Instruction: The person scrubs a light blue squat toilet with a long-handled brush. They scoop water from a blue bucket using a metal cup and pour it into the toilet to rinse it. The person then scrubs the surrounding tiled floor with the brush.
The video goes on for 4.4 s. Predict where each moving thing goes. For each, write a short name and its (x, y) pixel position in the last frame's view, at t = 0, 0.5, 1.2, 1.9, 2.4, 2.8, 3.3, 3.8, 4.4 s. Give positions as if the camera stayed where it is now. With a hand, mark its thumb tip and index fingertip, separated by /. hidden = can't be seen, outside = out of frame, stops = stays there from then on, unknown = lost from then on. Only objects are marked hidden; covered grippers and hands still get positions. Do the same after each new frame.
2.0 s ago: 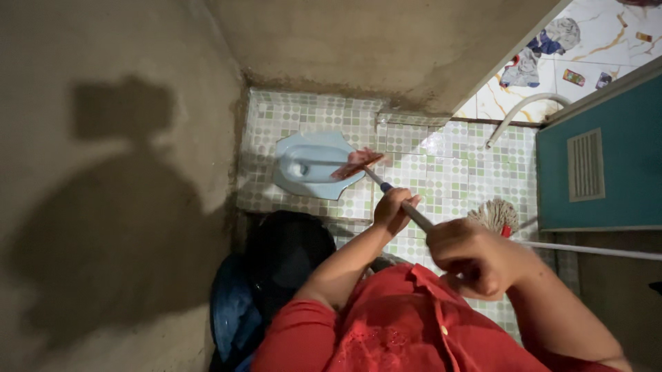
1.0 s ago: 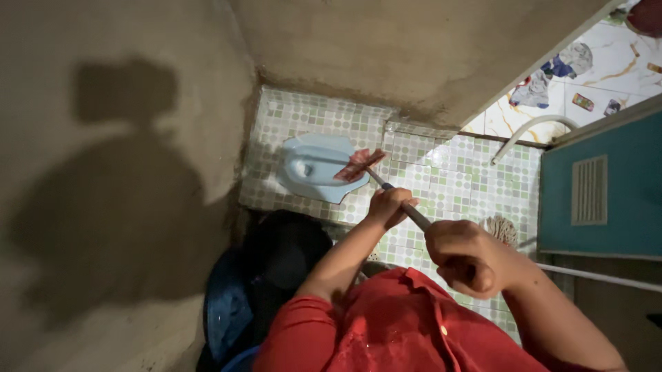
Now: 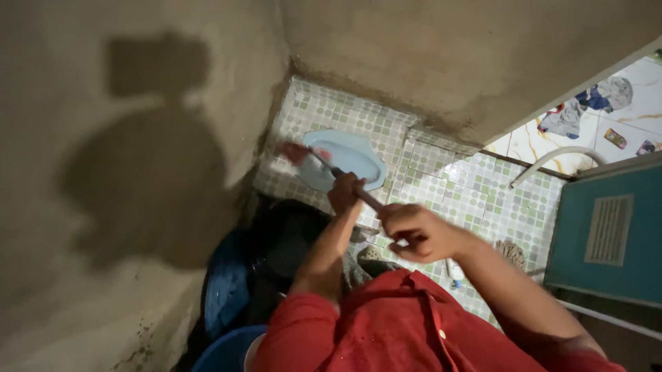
long-handled red scrub brush: (338, 174) (340, 193) (355, 186) (344, 190) (318, 184) (320, 209) (392, 205) (410, 218) (389, 227)
left hand: (365, 180)/(358, 184) (378, 192)/(366, 196) (399, 189)/(389, 195) (386, 191)/(376, 193) (354, 185)/(342, 192) (369, 209)/(358, 216) (433, 234)/(417, 237) (442, 252)/(426, 257) (403, 254)/(401, 257)
right hand: (392, 248)/(407, 243) (467, 258)/(467, 253) (498, 245)/(490, 248) (488, 250)/(482, 245) (410, 279)/(414, 264) (478, 283)/(455, 274) (545, 336)/(503, 328) outside/(521, 366) outside

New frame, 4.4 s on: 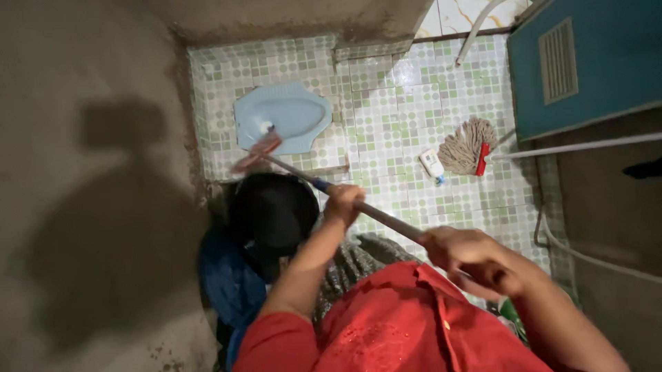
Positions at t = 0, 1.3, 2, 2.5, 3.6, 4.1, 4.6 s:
long-handled red scrub brush: (322, 185) (432, 209) (412, 158) (425, 162) (410, 108) (461, 116) (480, 56)
left hand: (361, 193)/(361, 197) (463, 219)/(450, 224) (419, 188)/(426, 178) (439, 187)/(432, 189) (413, 144)/(410, 140) (472, 145)/(463, 148) (475, 97)/(470, 99)
right hand: (513, 275)/(466, 281) (655, 371)/(578, 339) (455, 256)/(466, 255) (502, 242)/(473, 237) (464, 199)/(442, 190) (546, 170)/(535, 177) (572, 127)/(565, 118)

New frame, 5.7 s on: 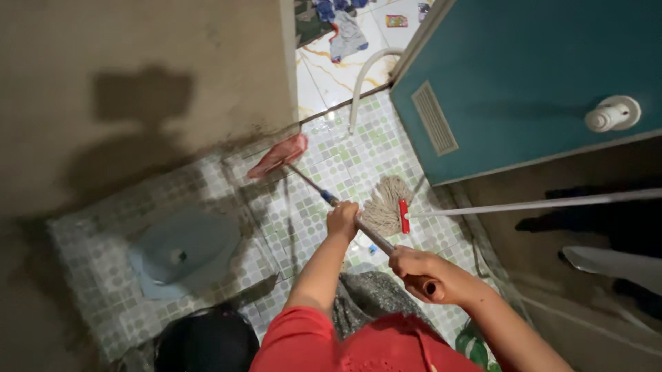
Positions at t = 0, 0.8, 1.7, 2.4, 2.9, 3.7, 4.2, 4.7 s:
long-handled red scrub brush: (329, 197) (322, 249) (292, 327) (295, 312) (285, 326) outside outside outside
left hand: (359, 213)/(356, 213) (358, 253)/(351, 256) (331, 328)/(330, 330) (337, 319)/(330, 318) (327, 321)/(321, 320) outside outside outside
right hand: (430, 290)/(409, 278) (405, 330)/(410, 329) outside outside outside outside outside outside

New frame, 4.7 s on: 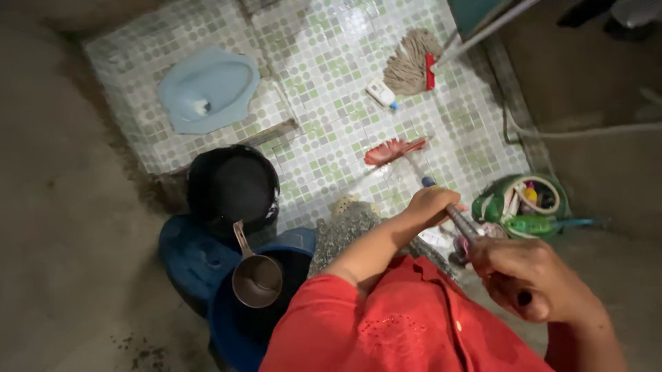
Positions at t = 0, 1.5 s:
long-handled red scrub brush: (429, 184) (345, 189)
left hand: (466, 208)/(447, 210) (378, 208)/(370, 211)
right hand: (545, 307)/(501, 279) (436, 278)/(436, 271)

